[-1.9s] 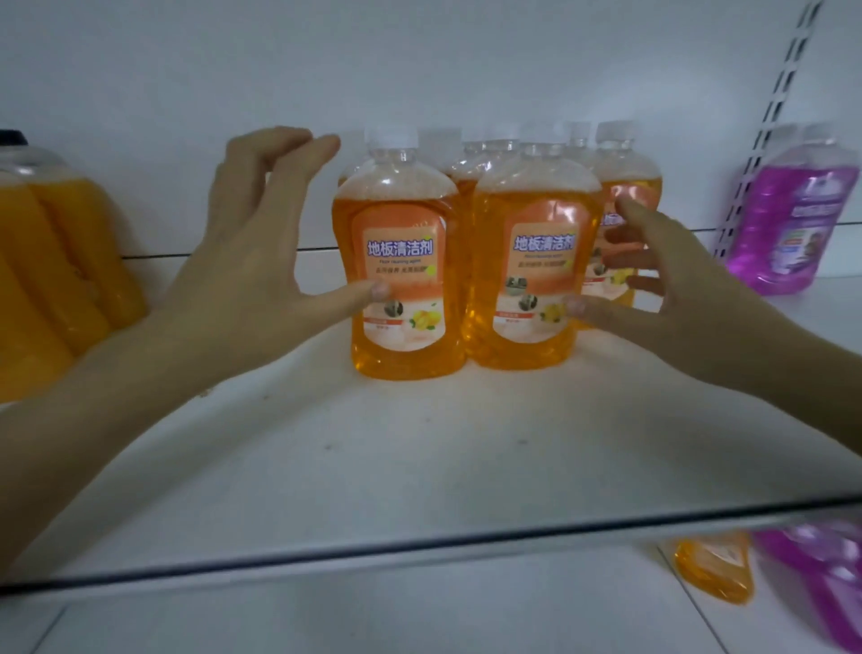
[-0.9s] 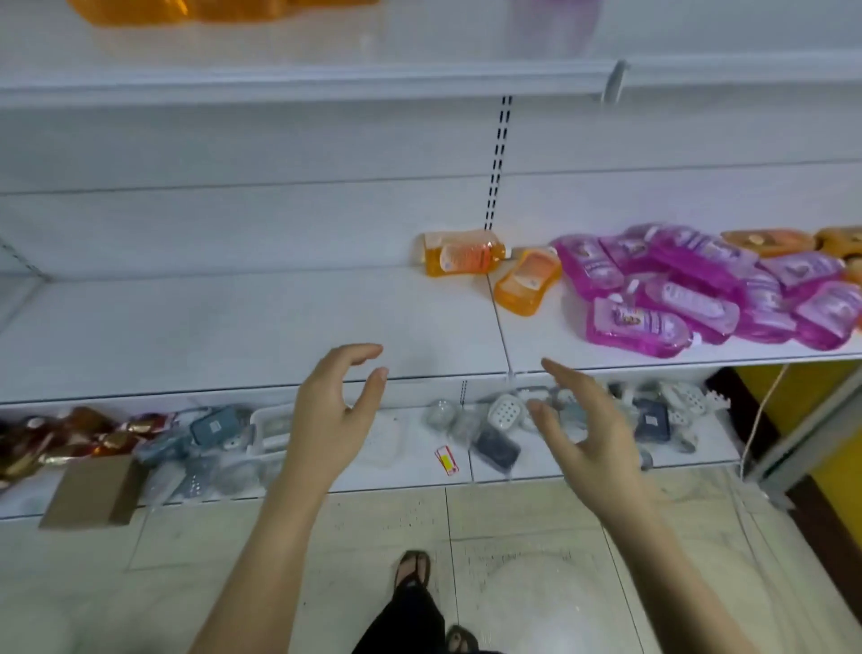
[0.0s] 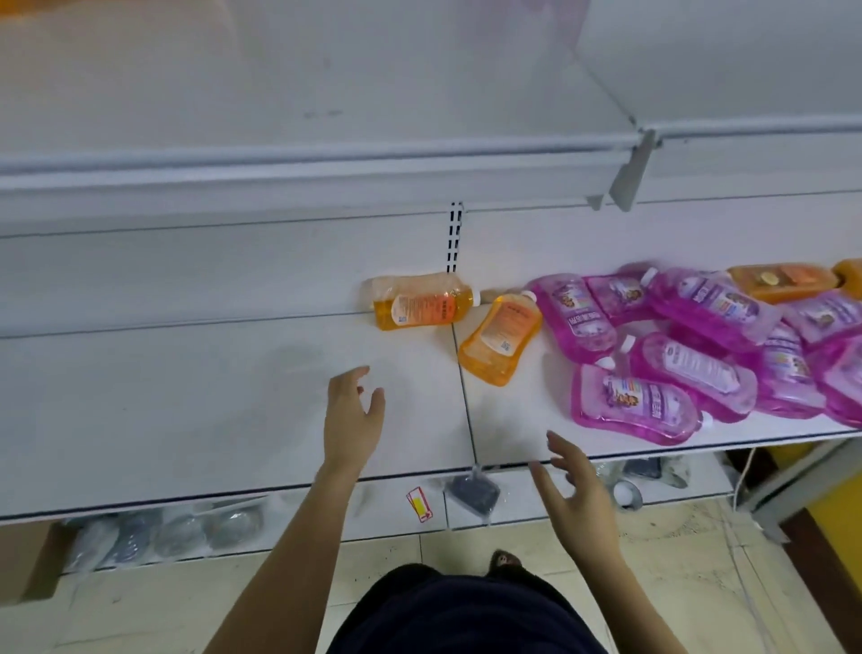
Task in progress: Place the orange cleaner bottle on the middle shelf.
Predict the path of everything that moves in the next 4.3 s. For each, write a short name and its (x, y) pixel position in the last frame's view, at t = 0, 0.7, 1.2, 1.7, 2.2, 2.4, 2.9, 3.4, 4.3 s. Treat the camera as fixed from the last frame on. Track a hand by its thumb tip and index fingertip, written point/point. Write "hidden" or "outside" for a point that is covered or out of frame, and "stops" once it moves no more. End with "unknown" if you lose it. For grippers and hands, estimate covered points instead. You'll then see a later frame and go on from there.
orange floor cleaner bottle: (423, 302) (426, 310) (381, 382) (363, 395) (371, 403) (372, 406) (346, 426) (312, 503) hidden
orange floor cleaner bottle: (501, 338) (503, 334) (510, 381) (499, 387) (510, 399) (511, 406) (511, 445) (549, 530) hidden
left hand: (377, 389)/(366, 367) (402, 338)/(385, 306) (386, 415)/(365, 394) (396, 431)/(340, 393) (369, 401)/(343, 406) (379, 406)/(372, 416) (351, 446)/(338, 430) (327, 550)/(314, 499) unknown
right hand: (532, 467)/(543, 433) (502, 372)/(492, 334) (474, 426)/(517, 386) (497, 414)/(521, 392) (506, 396)/(523, 405) (496, 413)/(518, 419) (495, 475)/(509, 455) (537, 575)/(549, 536) unknown

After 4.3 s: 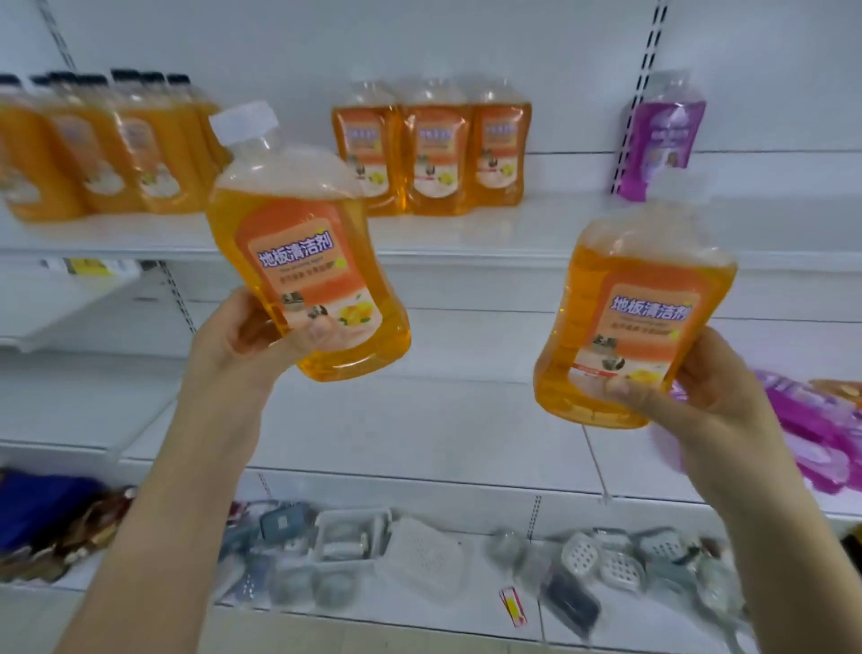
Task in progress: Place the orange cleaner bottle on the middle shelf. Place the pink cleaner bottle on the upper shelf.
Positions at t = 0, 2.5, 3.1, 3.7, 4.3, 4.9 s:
orange floor cleaner bottle: (307, 256) (355, 161) stops
orange floor cleaner bottle: (636, 317) (487, 152) stops
pink floor cleaner bottle: (714, 450) (714, 450) (714, 450) (714, 450) (714, 450) (726, 471)
pink floor cleaner bottle: (770, 440) (770, 440) (770, 440) (770, 440) (770, 440) (792, 443)
left hand: (332, 321)/(312, 277) (347, 149)/(316, 107) (465, 276)/(467, 262) (604, 545)/(607, 540) (701, 470)/(683, 443) (741, 497)/(685, 454)
right hand: (619, 401)/(626, 337) (399, 214)/(393, 184) (556, 305)/(554, 277) outside/(761, 630) outside (826, 481)/(826, 457)

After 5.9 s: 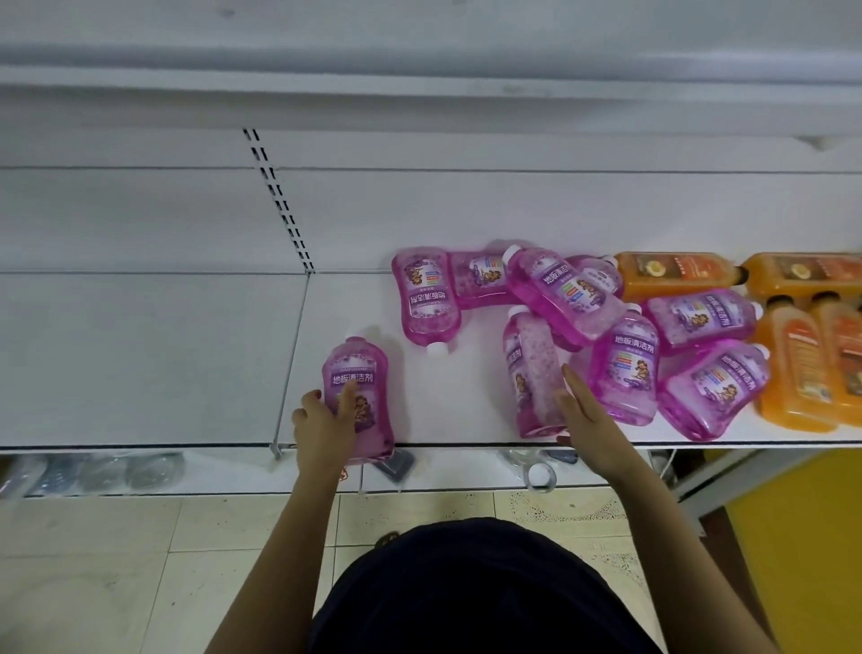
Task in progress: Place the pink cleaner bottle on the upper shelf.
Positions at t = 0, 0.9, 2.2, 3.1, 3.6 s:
pink floor cleaner bottle: (357, 398) (334, 383) hidden hidden outside
pink floor cleaner bottle: (533, 373) (512, 411) hidden hidden outside
left hand: (353, 384)/(319, 396) (334, 385)/(319, 381) unknown
right hand: (555, 388)/(559, 361) (520, 436)/(524, 419) unknown

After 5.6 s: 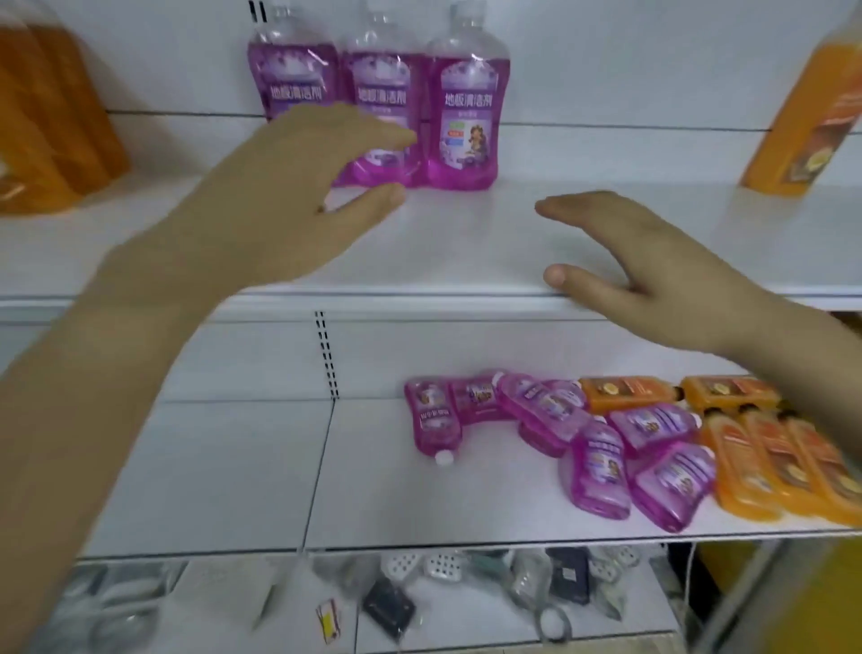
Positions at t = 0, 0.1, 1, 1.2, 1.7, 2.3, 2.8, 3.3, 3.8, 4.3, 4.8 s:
pink floor cleaner bottle: (434, 415) (434, 415) (434, 415) (434, 415) (443, 425) (425, 465) (408, 483) (388, 486) (386, 492) (386, 508) (386, 635)
pink floor cleaner bottle: (541, 406) (541, 406) (541, 406) (541, 406) (555, 417) (533, 432) (505, 476) (519, 480) (516, 497) (523, 535) outside
right hand: (543, 266)/(533, 201) (602, 319)/(594, 243) outside/(653, 634) (616, 562)/(621, 536) (560, 452)/(590, 414) (533, 467)/(553, 423) (497, 533)/(532, 481) (504, 518)/(555, 490) (511, 522)/(541, 520) (519, 565)/(529, 565) outside

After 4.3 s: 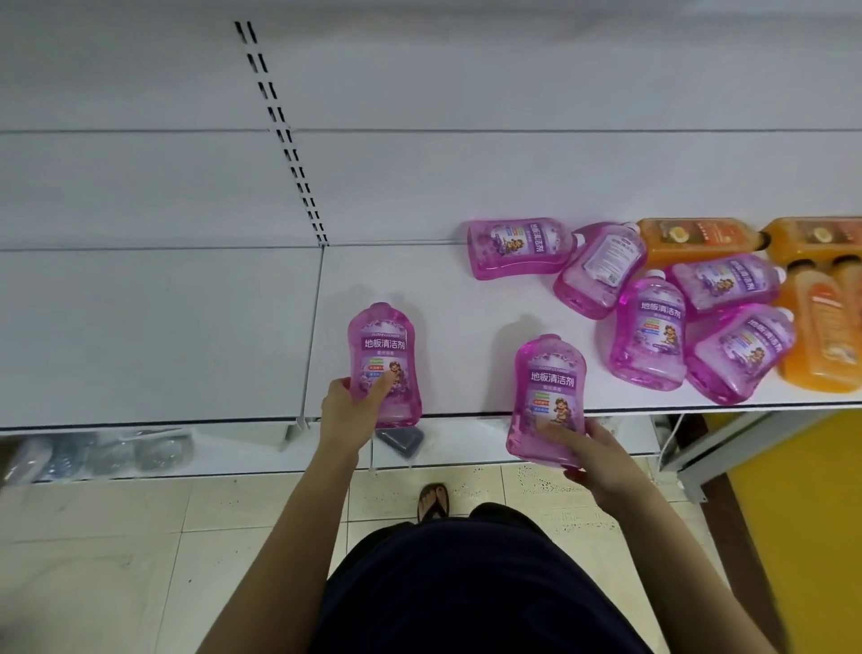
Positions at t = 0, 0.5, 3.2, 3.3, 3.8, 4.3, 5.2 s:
pink floor cleaner bottle: (384, 365) (386, 505) hidden outside hidden hidden hidden
pink floor cleaner bottle: (547, 401) (591, 522) outside outside outside outside hidden
left hand: (391, 372)/(381, 381) (397, 531)/(370, 500) outside outside unknown
right hand: (536, 426)/(545, 422) (581, 575)/(583, 528) outside outside unknown

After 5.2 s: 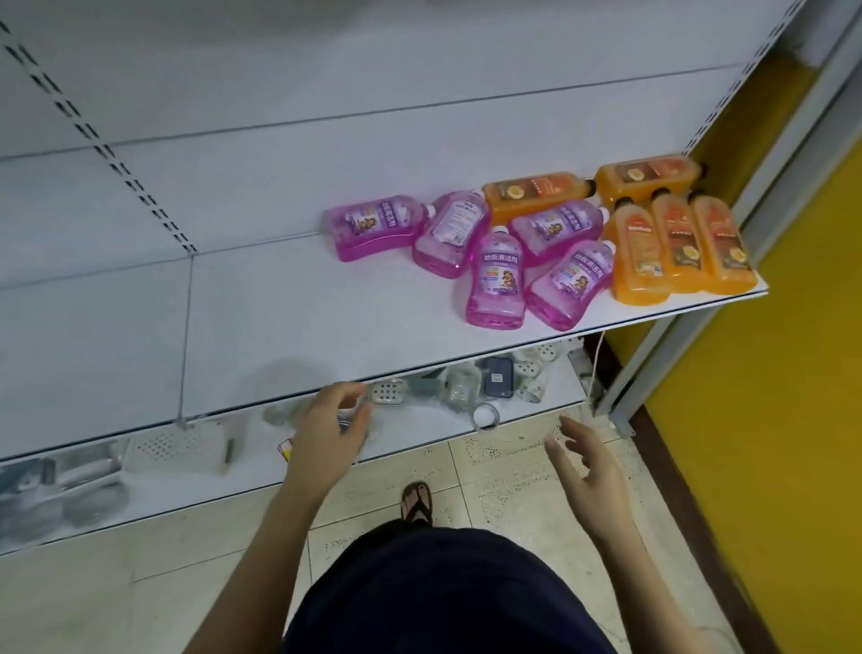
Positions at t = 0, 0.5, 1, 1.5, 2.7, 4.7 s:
pink floor cleaner bottle: (497, 279) (497, 279) (496, 276) (490, 300) (437, 324) outside
pink floor cleaner bottle: (571, 283) (571, 283) (574, 281) (571, 300) (581, 315) outside
left hand: (366, 400)/(366, 387) (457, 309)/(448, 296) (505, 273)/(471, 283) (506, 302)/(468, 313) (442, 326)/(417, 334) unknown
right hand: (546, 444)/(555, 418) (565, 344)/(579, 323) (558, 277)/(601, 259) (571, 320)/(589, 270) (589, 338)/(592, 317) outside

